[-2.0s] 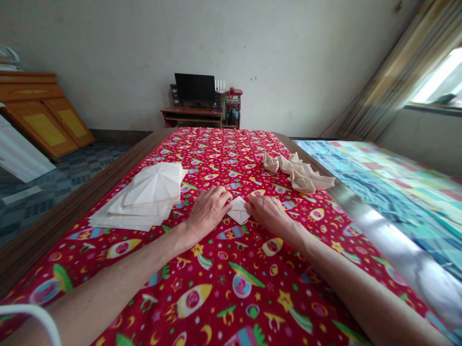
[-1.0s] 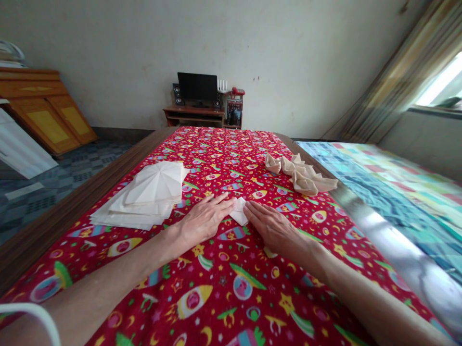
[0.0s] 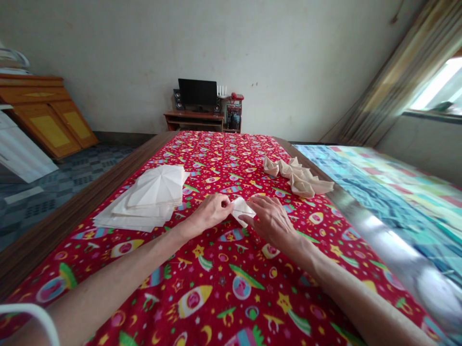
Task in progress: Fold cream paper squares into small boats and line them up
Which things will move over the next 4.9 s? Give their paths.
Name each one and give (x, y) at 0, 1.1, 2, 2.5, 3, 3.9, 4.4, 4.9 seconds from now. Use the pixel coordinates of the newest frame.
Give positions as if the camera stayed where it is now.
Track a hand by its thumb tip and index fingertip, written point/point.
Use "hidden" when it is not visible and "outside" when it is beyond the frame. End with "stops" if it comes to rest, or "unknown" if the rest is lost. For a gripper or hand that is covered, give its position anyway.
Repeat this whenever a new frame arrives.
left hand: (233, 204)/(228, 212) (229, 210)/(232, 199) (223, 227)/(234, 223) (227, 222)/(229, 221) (223, 211)/(222, 217) (228, 213)/(236, 209) (219, 221)/(237, 213) (221, 222)/(236, 217)
right hand: (243, 215)/(246, 211) (246, 213)/(243, 217) (247, 223)/(240, 218) (245, 223)/(237, 220) (242, 210)/(242, 213) (242, 209)/(247, 212) stops

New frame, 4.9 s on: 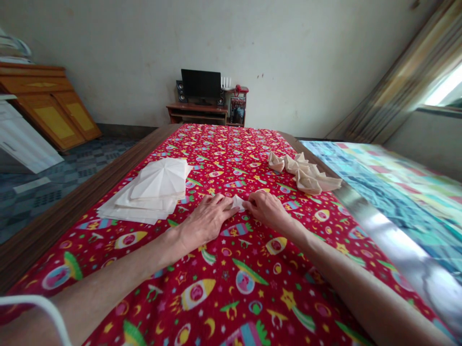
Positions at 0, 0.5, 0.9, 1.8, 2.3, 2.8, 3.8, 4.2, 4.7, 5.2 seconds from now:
left hand: (224, 217)/(240, 212) (223, 217)/(237, 212) (219, 217)/(225, 217) (231, 208)/(235, 200) (241, 207)/(241, 190) (231, 204)/(240, 193) (235, 219)/(237, 218) (230, 207)/(230, 211) (232, 207)/(225, 210) (228, 208)/(221, 210)
right hand: (246, 203)/(251, 205) (254, 222)/(234, 211) (259, 219)/(245, 217) (243, 206)/(241, 206) (244, 203)/(248, 208) (245, 203)/(242, 200) (247, 215)/(240, 213) (245, 206)/(244, 210) stops

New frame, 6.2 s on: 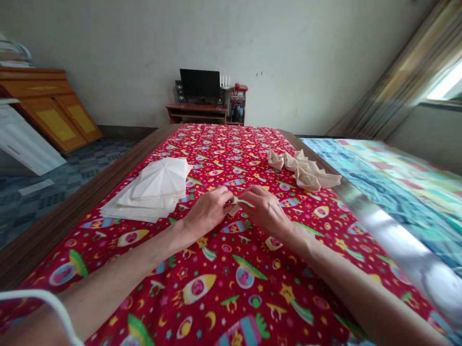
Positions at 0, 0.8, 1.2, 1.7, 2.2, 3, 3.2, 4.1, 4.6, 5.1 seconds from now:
cream paper folded into a boat: (235, 205) (235, 205) (235, 207) (236, 208) (235, 208) (235, 207) (235, 207) (239, 208) (239, 201) (238, 195)
left hand: (236, 203)/(230, 206) (230, 205)/(230, 207) (228, 207)/(227, 210) (230, 203)/(225, 209) (231, 204)/(224, 208) (225, 204)/(217, 207) (226, 198)/(220, 204) (238, 201)/(235, 202) (233, 192)/(231, 196) (218, 188)/(217, 191)
right hand: (241, 203)/(239, 201) (243, 206)/(243, 211) (244, 206)/(245, 210) (241, 206)/(245, 207) (238, 206)/(244, 208) (244, 206)/(250, 208) (243, 207)/(249, 208) (244, 200)/(242, 203) (250, 193)/(249, 199) (259, 193)/(259, 196)

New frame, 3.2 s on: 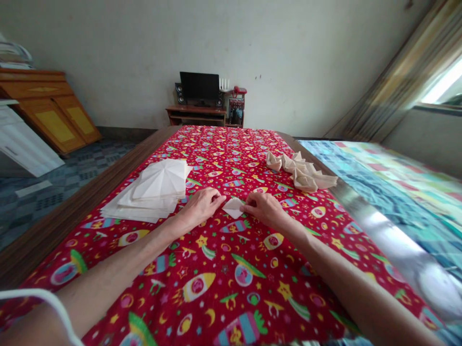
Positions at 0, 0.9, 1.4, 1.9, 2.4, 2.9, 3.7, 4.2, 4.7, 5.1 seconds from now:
cream paper folded into a boat: (234, 208) (238, 208) (238, 201) (237, 195) (236, 202) (243, 202) (235, 204) (236, 201) (239, 194) (237, 198)
left hand: (226, 198)/(220, 205) (238, 201)/(234, 203) (232, 192)/(230, 196) (218, 188)/(217, 191) (218, 198)/(224, 195) (238, 221)/(246, 205) (224, 220)/(231, 208) (220, 205)/(226, 202) unknown
right hand: (242, 207)/(248, 209) (243, 200)/(241, 203) (249, 193)/(247, 199) (258, 193)/(258, 197) (257, 197)/(257, 201) (257, 200)/(252, 195) (249, 220)/(243, 206) (248, 207)/(248, 197) (250, 207)/(253, 209) (240, 207)/(244, 207)

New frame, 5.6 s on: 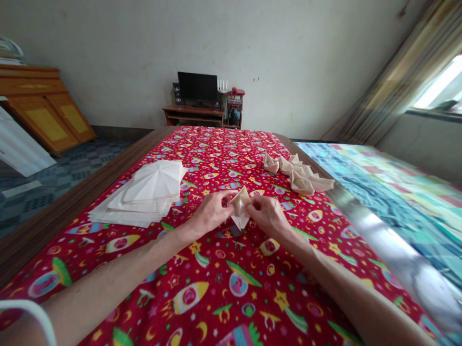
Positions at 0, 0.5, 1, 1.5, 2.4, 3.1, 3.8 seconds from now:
cream paper folded into a boat: (240, 207) (238, 207) (243, 206) (288, 176) (303, 177) (300, 182) (300, 182)
left hand: (235, 205)/(241, 194) (237, 208)/(243, 201) (245, 202)/(245, 199) (233, 202)/(237, 192) (230, 206)/(239, 202) stops
right hand: (250, 206)/(252, 213) (243, 207)/(243, 199) (248, 204)/(245, 209) (293, 174)/(290, 175) (312, 172)/(310, 175) (306, 175)/(304, 177) (307, 176)/(305, 180)

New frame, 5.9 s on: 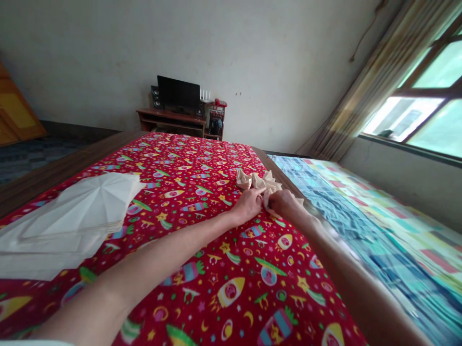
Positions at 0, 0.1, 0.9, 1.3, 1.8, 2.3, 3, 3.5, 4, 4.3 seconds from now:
creased cream paper square: (90, 201) (90, 201) (90, 201) (99, 196) (97, 194) (96, 194) (96, 195) (90, 198) (160, 235) (175, 246)
left hand: (259, 198)/(269, 190) (254, 205)/(265, 200) (156, 213)/(175, 207) (117, 220)/(122, 205) (116, 219)/(122, 208) (114, 221)/(120, 212) (108, 215)/(117, 212) (106, 216)/(112, 217) (192, 272)/(192, 276) (183, 291)/(200, 280)
right hand: (270, 202)/(269, 205) (272, 201)/(269, 204) (266, 200)/(264, 207) (233, 230)/(237, 237) (233, 231)/(238, 238) (234, 231)/(238, 239) (234, 231)/(238, 238) (235, 232)/(238, 239) (214, 254)/(207, 231) (219, 257)/(200, 252)

